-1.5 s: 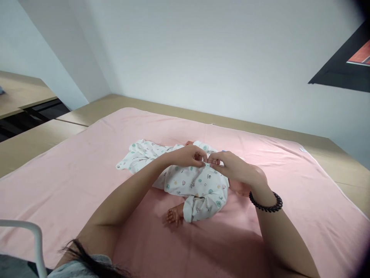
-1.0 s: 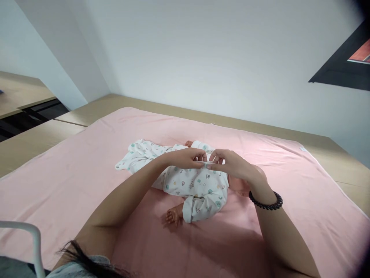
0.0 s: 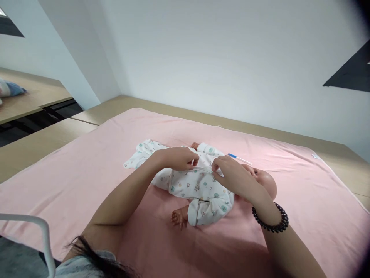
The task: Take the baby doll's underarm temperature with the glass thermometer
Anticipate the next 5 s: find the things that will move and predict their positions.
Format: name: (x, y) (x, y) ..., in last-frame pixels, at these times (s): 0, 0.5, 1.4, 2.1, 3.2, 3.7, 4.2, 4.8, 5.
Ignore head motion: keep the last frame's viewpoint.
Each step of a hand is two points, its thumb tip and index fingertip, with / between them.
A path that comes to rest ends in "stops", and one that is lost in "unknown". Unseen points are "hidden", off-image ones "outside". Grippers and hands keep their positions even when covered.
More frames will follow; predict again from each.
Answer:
left hand: (193, 168)/(193, 169) (190, 172)/(193, 170) (192, 169)/(190, 171) (191, 170)/(190, 170) (186, 172)/(182, 169) (178, 165)/(175, 163) (178, 168)/(174, 164) (182, 158)/(182, 155) (178, 152)/(178, 149)
right hand: (217, 171)/(216, 175) (202, 172)/(199, 172) (205, 172)/(201, 175) (205, 173)/(206, 175) (207, 176)/(208, 171) (233, 170)/(228, 172) unknown

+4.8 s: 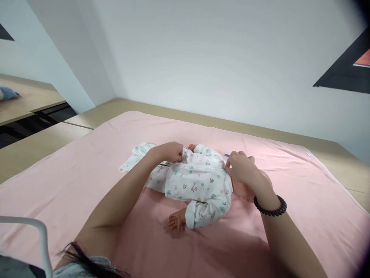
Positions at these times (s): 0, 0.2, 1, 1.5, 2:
white patterned baby garment: (195, 181) (195, 181) (195, 182) (197, 178) (197, 173)
left hand: (179, 160)/(179, 157) (174, 154)/(175, 151) (183, 177)/(182, 167) (179, 159)/(176, 162) (180, 147)/(178, 150)
right hand: (229, 165)/(229, 172) (233, 164)/(233, 171) (225, 173)/(219, 174) (229, 166)/(227, 170) (233, 162)/(230, 165)

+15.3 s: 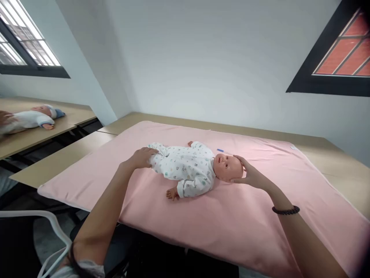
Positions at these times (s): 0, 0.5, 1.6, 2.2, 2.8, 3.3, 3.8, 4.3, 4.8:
glass thermometer with blue end: (225, 152) (225, 152) hidden (233, 138) (193, 125) (210, 120) (243, 116) (219, 125) (242, 115)
left hand: (158, 164)/(158, 156) (149, 171)/(151, 162) (168, 160)/(171, 164) (174, 135)/(175, 136) (182, 131)/(184, 124) (177, 125)/(179, 120) (157, 117)/(164, 130) (140, 116)/(151, 129) (149, 114)/(157, 129)
right hand: (232, 178)/(234, 155) (237, 172)/(234, 157) unknown

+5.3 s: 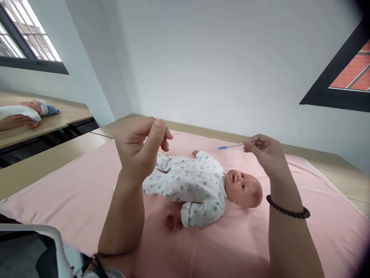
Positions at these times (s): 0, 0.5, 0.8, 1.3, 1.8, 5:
glass thermometer with blue end: (232, 146) (254, 136) (244, 129) (217, 138) (217, 133) (258, 120)
left hand: (167, 120)/(174, 141) (174, 124)/(177, 142) (181, 128)/(181, 130) (200, 138)/(197, 135) (201, 133)/(190, 129) unknown
right hand: (253, 139)/(253, 143) (258, 135)/(259, 139) (259, 133)/(258, 138) (242, 136)/(241, 137) (245, 137)/(247, 135) (263, 140)/(265, 141)

